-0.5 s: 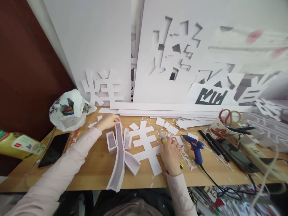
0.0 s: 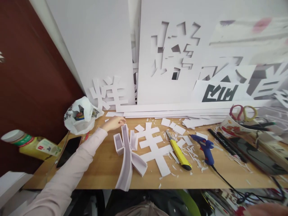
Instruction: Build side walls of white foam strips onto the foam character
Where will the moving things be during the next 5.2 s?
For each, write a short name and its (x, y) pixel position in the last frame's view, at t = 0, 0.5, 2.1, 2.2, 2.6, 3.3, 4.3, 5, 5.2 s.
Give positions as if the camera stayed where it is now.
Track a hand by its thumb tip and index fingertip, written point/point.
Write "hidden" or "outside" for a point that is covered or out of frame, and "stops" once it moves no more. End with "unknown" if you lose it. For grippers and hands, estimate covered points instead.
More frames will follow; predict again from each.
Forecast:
small white foam strip: (123, 122) (123, 116) hidden hidden hidden hidden hidden hidden hidden
left hand: (124, 125)/(126, 123) (120, 115)/(122, 109) unknown

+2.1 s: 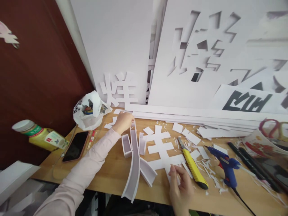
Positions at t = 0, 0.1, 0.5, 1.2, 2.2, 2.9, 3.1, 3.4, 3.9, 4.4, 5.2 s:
white foam character with partial side walls: (147, 151) (147, 151) (147, 151) (147, 151) (147, 151) (147, 151) (147, 151) (147, 152) (148, 151) (138, 148) (142, 144)
right hand: (172, 169)/(171, 170) (171, 169)/(170, 170) (171, 167)/(170, 170) (169, 166)/(170, 169) (170, 168)/(170, 175) (167, 166)/(168, 172) (163, 170)/(166, 171) (136, 181)/(143, 162) (147, 161)/(140, 155) (140, 167)/(135, 155) (163, 158)/(147, 151)

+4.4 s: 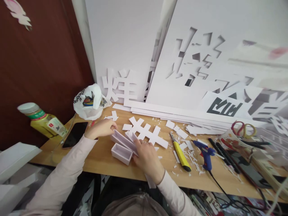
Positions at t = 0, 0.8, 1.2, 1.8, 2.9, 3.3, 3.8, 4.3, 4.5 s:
white foam character with partial side walls: (137, 138) (141, 134) (128, 128) (128, 127) (125, 131) stops
small white foam strip: hidden hidden hidden (129, 144) (136, 141) hidden hidden hidden hidden
left hand: (111, 131)/(117, 132) (126, 149)/(125, 147) (122, 151)/(122, 153) (125, 149)/(131, 148) (135, 142)/(134, 144) (136, 145)/(134, 147) (135, 146)/(133, 148) stops
right hand: (140, 152)/(135, 143) (159, 145)/(146, 139) (148, 127)/(136, 129) (145, 118)/(138, 121) (140, 146)/(136, 145) (149, 146)/(137, 144) (149, 147)/(137, 144) (143, 144)/(132, 138) (140, 144)/(131, 137)

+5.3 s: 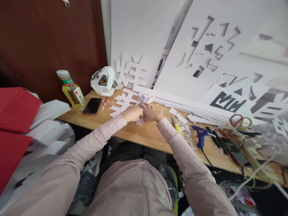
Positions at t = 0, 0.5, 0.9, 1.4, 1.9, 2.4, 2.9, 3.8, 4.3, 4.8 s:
left hand: (139, 119)/(140, 121) (139, 119)/(141, 121) (135, 118)/(138, 118) (138, 118)/(141, 120) (139, 118)/(141, 121) (138, 118)/(141, 121) (138, 119)/(141, 120) (142, 123)/(136, 123) stops
right hand: (143, 120)/(136, 113) (143, 120)/(136, 115) (142, 120)/(136, 117) (142, 120)/(136, 118) (142, 121)/(136, 117) (141, 121)/(135, 117) (142, 121)/(135, 118) (145, 121)/(136, 119) (141, 119)/(139, 120) (141, 119)/(139, 121)

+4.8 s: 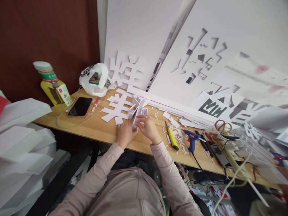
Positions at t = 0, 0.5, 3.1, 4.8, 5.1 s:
right hand: (136, 123)/(134, 125) (142, 120)/(142, 123) unknown

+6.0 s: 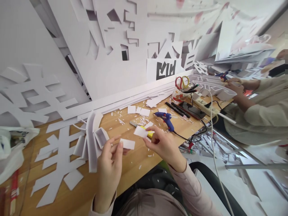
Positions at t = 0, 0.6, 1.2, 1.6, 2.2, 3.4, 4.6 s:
yellow utility knife: (145, 131) (145, 131) (145, 131) (147, 132) (147, 135) (139, 138) (149, 157)
small white foam strip: (127, 144) (130, 144) (133, 147) (125, 152) (128, 147) stops
small white foam strip: (141, 132) (135, 145) (134, 148) (127, 149) (128, 147) stops
left hand: (122, 141)/(119, 137) (130, 146)/(129, 138) (133, 153)/(129, 143) (124, 154)/(124, 149) (126, 153)/(128, 145) stops
right hand: (145, 140)/(145, 133) (136, 150)/(137, 143) (136, 157)/(137, 148) (148, 136)/(147, 130) (152, 135)/(150, 129) (125, 141)/(129, 145) (146, 156)/(137, 145)

